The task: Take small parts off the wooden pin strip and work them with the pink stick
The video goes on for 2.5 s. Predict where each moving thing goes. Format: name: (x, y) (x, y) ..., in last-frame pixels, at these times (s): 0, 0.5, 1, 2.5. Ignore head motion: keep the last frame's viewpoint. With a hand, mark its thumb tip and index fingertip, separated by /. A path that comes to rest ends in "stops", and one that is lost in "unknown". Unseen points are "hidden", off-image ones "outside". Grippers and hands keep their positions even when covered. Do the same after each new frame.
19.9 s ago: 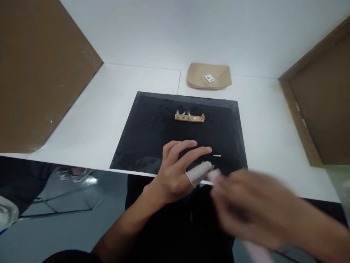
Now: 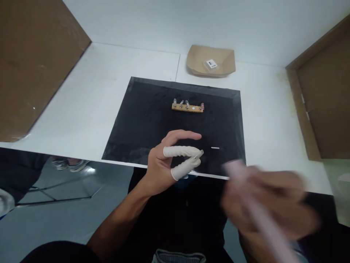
small translucent nail tip: (201, 153) (203, 153) (205, 158) (192, 151)
left hand: (200, 159)/(203, 157) (200, 161)/(204, 159) (200, 163)/(204, 162) (188, 156)/(192, 154)

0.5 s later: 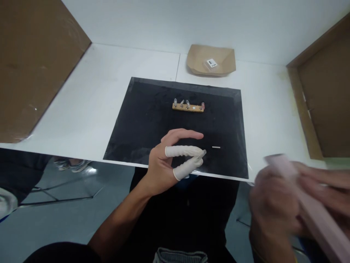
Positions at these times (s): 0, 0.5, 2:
small translucent nail tip: (203, 153) (205, 158) (192, 151)
left hand: (201, 160)/(205, 158) (201, 163)/(205, 162) (188, 156)/(192, 153)

